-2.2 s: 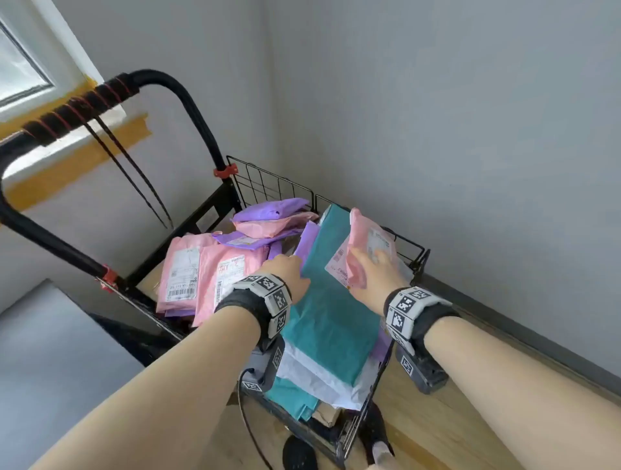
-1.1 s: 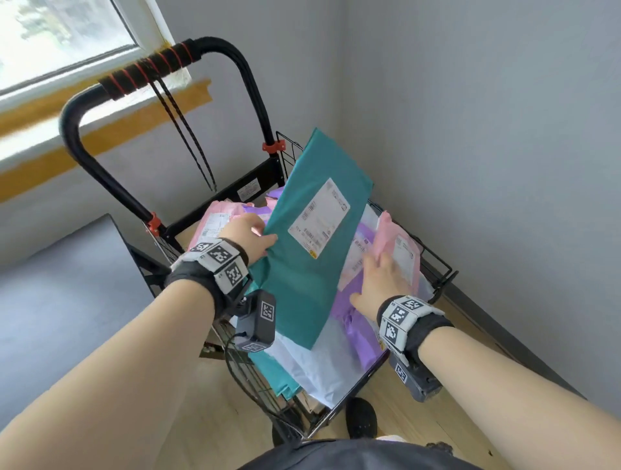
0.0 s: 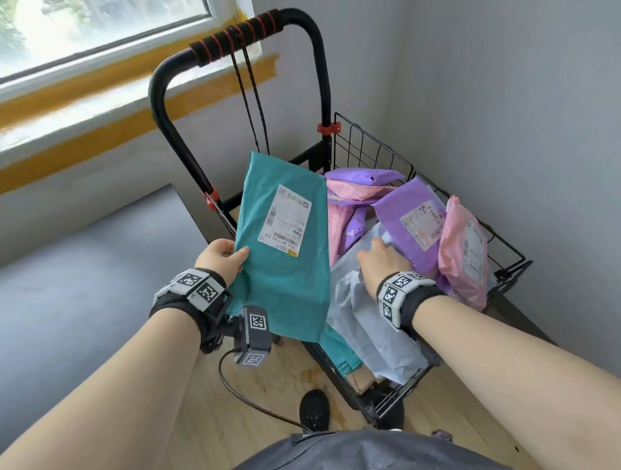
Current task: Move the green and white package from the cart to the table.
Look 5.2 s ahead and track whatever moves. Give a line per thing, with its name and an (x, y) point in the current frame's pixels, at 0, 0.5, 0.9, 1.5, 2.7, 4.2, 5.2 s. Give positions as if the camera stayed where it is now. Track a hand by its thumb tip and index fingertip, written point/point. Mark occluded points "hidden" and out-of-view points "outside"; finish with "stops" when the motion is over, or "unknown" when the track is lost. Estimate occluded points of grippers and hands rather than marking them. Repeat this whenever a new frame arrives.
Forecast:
flat teal mailer bag: (282, 244) (267, 235) (164, 252) outside outside outside outside
white mailer bag: (371, 315) (342, 278) (207, 191) outside outside outside outside
left hand: (247, 243)/(241, 249) (236, 226)/(232, 231) (127, 262)/(121, 266) outside outside outside outside
right hand: (373, 265)/(366, 256) (337, 213)/(328, 202) (252, 202)/(226, 200) outside outside outside outside

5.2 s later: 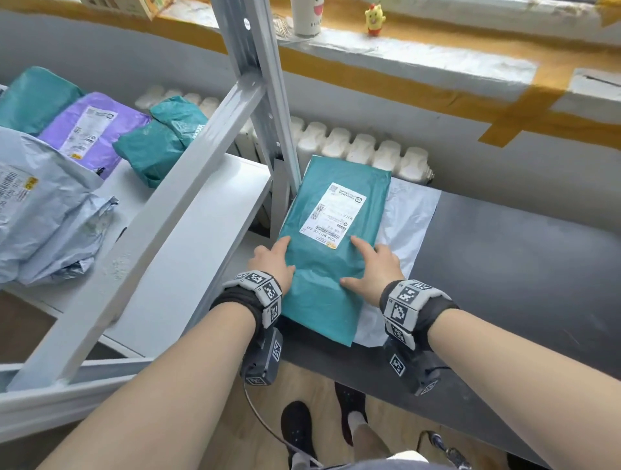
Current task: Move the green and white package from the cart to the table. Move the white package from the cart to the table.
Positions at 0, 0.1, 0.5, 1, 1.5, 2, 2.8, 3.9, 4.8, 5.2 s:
flat teal mailer bag: (330, 244) (329, 245) (333, 242) (319, 321) stops
left hand: (292, 264)/(285, 235) (292, 265)/(285, 237) (334, 273)/(329, 240) (339, 265)/(332, 247) (539, 360)/(544, 334) outside outside outside outside outside
right hand: (339, 277)/(354, 235) (338, 275)/(351, 231) (349, 285)/(362, 245) (381, 281)/(395, 249) (570, 424)/(610, 394) outside outside outside outside outside

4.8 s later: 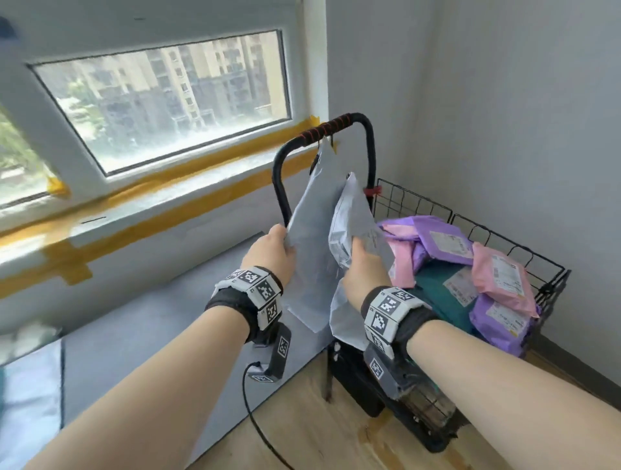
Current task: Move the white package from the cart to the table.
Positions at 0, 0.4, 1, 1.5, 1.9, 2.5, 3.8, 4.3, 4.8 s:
plain white mailer bag: (313, 237) (64, 290) outside outside outside outside hidden hidden hidden
puffy white mailer bag with label: (353, 247) (163, 286) outside outside outside outside outside outside outside
left hand: (289, 242)/(283, 242) (73, 313)/(62, 317) outside outside outside outside outside outside outside
right hand: (358, 270)/(349, 245) (167, 309)/(159, 274) outside outside outside outside/(16, 404) outside/(3, 450) outside/(8, 404) outside

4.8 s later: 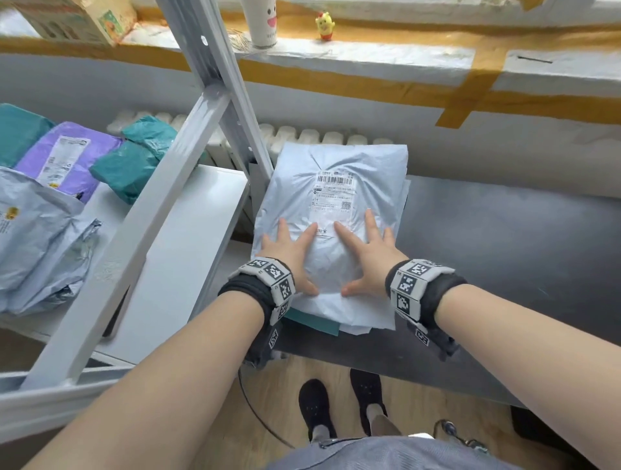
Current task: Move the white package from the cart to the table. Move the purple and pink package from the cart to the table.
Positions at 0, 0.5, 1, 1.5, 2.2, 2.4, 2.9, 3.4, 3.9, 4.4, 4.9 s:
puffy white mailer bag with label: (332, 229) (332, 219) (341, 257) stops
left hand: (316, 293)/(315, 222) (311, 301)/(317, 232) (338, 276)/(333, 219) (559, 331)/(583, 282) outside outside outside outside outside outside outside
right hand: (342, 294)/(334, 222) (340, 297)/(333, 232) (365, 283)/(381, 240) (614, 367)/outside outside outside outside outside outside outside outside

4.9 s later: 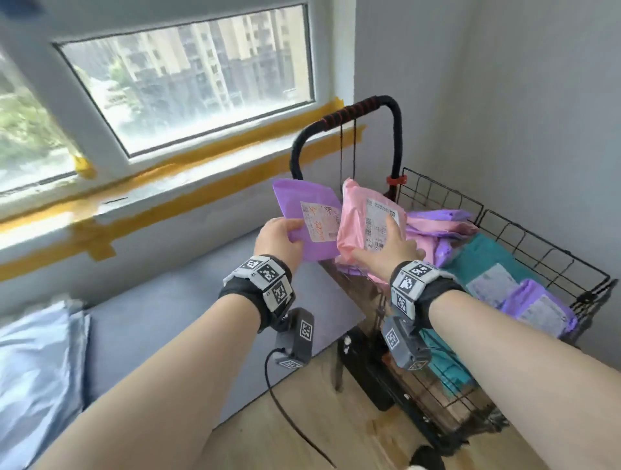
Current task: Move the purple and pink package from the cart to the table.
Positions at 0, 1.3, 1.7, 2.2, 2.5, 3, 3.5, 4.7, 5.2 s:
puffy white mailer bag with label: (37, 378) (37, 378) (37, 378) (37, 378) (37, 378) (37, 378) (37, 378) outside outside
purple mailer bag: (310, 219) outside outside outside outside outside outside outside outside
pink mailer bag: (372, 226) outside outside outside outside outside outside outside outside
left hand: (294, 240)/(302, 220) outside outside outside outside outside outside outside outside
right hand: (345, 248)/(389, 213) outside outside outside outside outside outside outside outside/(18, 322)

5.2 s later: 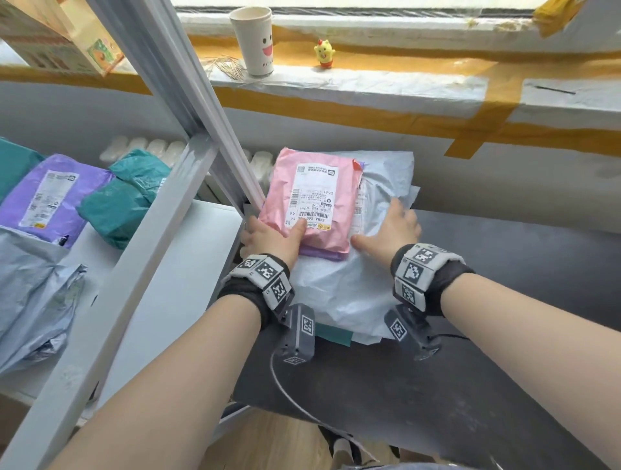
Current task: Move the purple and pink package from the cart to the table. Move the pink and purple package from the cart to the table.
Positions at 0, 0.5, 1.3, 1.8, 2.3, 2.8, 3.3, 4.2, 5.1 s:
purple mailer bag: (322, 254) (315, 251) (304, 302) (305, 425) (322, 450) (303, 465) (315, 438) (318, 466) hidden
pink mailer bag: (312, 200) (311, 200) (301, 243) (265, 381) (278, 400) (278, 400) (284, 384) (284, 402) hidden
left hand: (301, 220)/(253, 219) (283, 222)/(258, 220) (267, 260)/(258, 252) (265, 412)/(266, 422) (291, 426)/(298, 443) (255, 398)/(244, 363) (258, 400)/(246, 358) (336, 394)/(344, 365) unknown
right hand: (353, 234)/(394, 198) (347, 229)/(343, 224) (341, 296)/(339, 264) (324, 379)/(312, 336) (321, 414)/(319, 371) (289, 422)/(329, 390) (331, 372)/(346, 364) (397, 411)/(399, 372) unknown

